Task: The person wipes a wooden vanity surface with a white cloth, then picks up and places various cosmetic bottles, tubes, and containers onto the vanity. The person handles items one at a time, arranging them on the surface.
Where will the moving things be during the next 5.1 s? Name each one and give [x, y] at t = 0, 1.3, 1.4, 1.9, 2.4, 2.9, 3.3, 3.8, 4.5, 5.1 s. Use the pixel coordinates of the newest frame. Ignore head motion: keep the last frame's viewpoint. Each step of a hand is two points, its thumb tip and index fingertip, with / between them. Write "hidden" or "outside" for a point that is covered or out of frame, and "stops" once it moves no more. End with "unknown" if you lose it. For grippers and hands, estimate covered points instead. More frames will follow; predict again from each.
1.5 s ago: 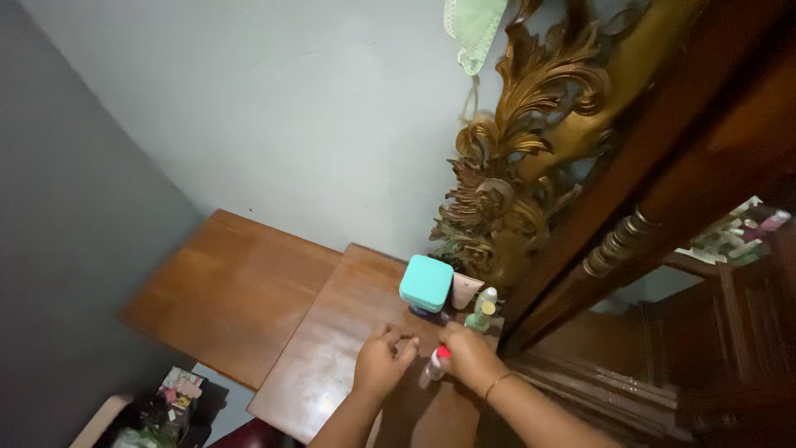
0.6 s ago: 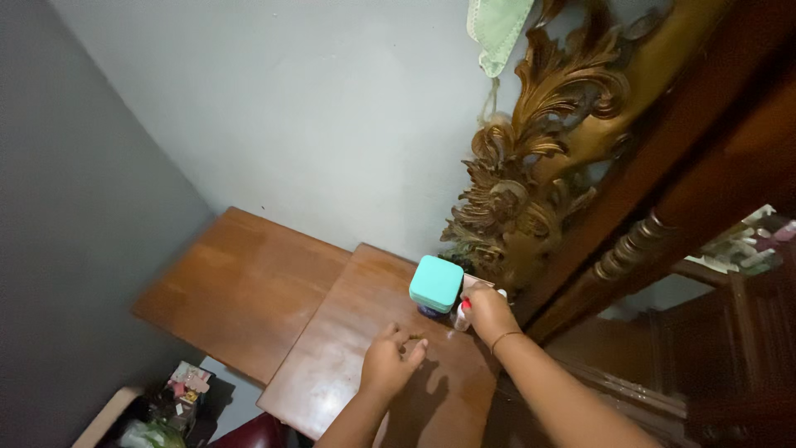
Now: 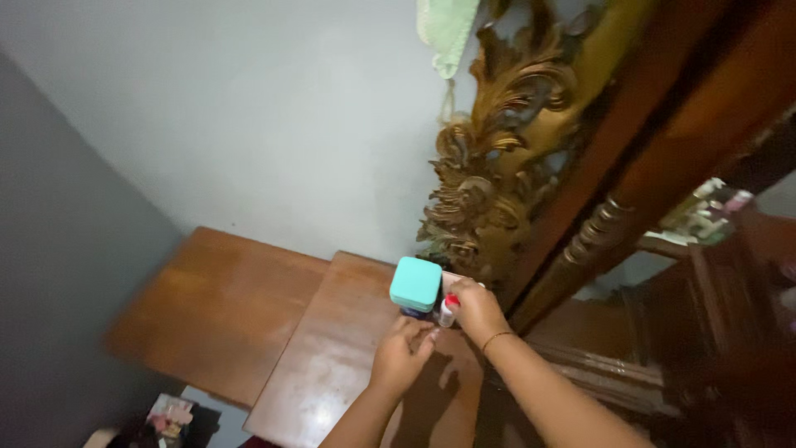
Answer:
small white bottle with red cap: [448, 310] [484, 356] stops
left hand: [431, 337]/[429, 325] outside outside outside outside outside outside outside outside outside
right hand: [450, 302]/[449, 296] outside outside outside outside outside outside outside outside outside

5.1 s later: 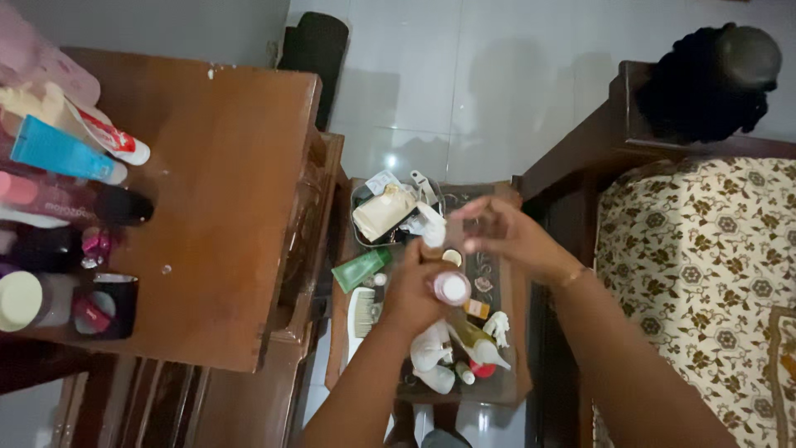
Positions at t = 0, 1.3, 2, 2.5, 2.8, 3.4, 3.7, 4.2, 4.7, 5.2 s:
pink bottle with white cap: [451, 289] [412, 275] [393, 286] [372, 314] [293, 447] outside outside outside outside outside
amber bottle with white pump: [433, 240] [388, 229] [364, 239] [331, 246] [229, 364] outside outside outside outside outside
small jar with white lid: hidden [446, 283] [444, 266] [427, 285] outside hidden hidden hidden outside outside
dark blue jar with gold lid: [451, 259] hidden [466, 268] [461, 273] [393, 435] outside hidden outside outside outside
left hand: [464, 299]/[457, 271] [426, 280]/[415, 260] [410, 295]/[394, 273] [401, 355]/[376, 307] outside outside outside outside outside outside
right hand: [469, 254]/[461, 225] [452, 297]/[441, 267] [449, 280]/[440, 252] [430, 293]/[427, 230] outside/[346, 362] outside outside outside outside outside

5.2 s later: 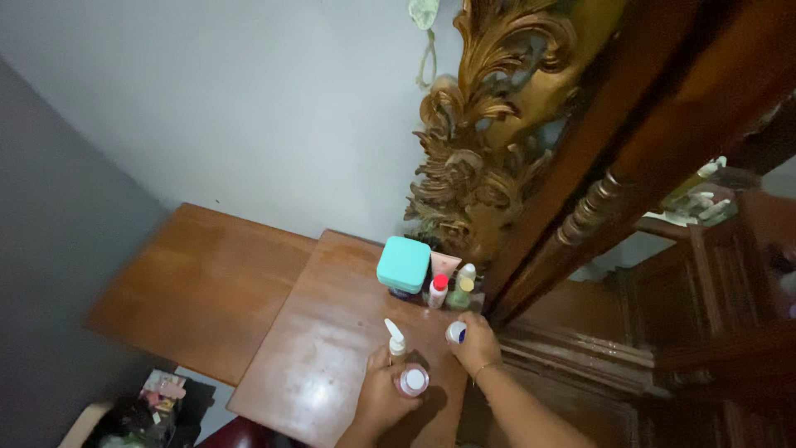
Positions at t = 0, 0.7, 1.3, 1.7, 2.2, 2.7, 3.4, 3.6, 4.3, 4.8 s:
pink bottle with white cap: [412, 381] [394, 336] [406, 331] [406, 335] [395, 339] [357, 319] [381, 305] [382, 303] [392, 302] [412, 268]
amber bottle with white pump: [397, 347] [393, 320] [406, 315] [409, 319] [404, 322] [402, 318] [420, 313] [421, 314] [422, 318] [426, 308]
small jar with white lid: [455, 332] [423, 290] stops
dark blue jar with gold lid: [463, 336] [443, 309] [424, 343] [411, 332] stops
left hand: [418, 399]/[418, 373] [413, 370]/[411, 345] [420, 362]/[422, 341] [419, 369]/[422, 346] [411, 372]/[414, 345] [378, 348]/[373, 327] [396, 331]/[391, 313] [399, 330]/[392, 313] [393, 333]/[396, 306] [423, 306]/[416, 301]
right hand: [450, 340]/[460, 322] [443, 336]/[459, 314] [424, 383]/[429, 348] [439, 358]/[440, 330] [402, 339]/[397, 314] [399, 330]/[399, 314] [415, 324]/[418, 307] [417, 327]/[420, 308] [424, 336]/[425, 317] [449, 263]/[447, 250]

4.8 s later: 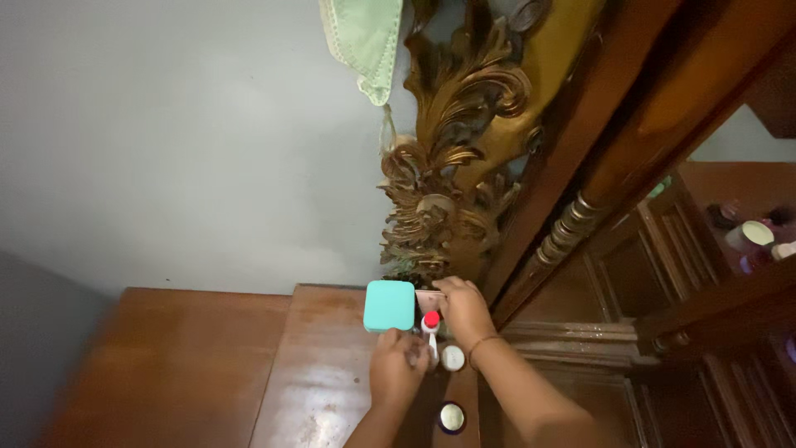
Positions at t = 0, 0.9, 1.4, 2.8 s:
amber bottle with white pump: [432, 353] [413, 343] [430, 247] [446, 268]
pale pink cosmetic tube: [430, 300] [449, 278] [522, 264] [478, 283]
left hand: [428, 352]/[419, 348] [417, 352]/[408, 341] [432, 252]/[426, 243] [436, 267]/[435, 267]
right hand: [442, 298]/[436, 284] [468, 265]/[462, 259] [539, 269]/[536, 263] [489, 293]/[480, 285]

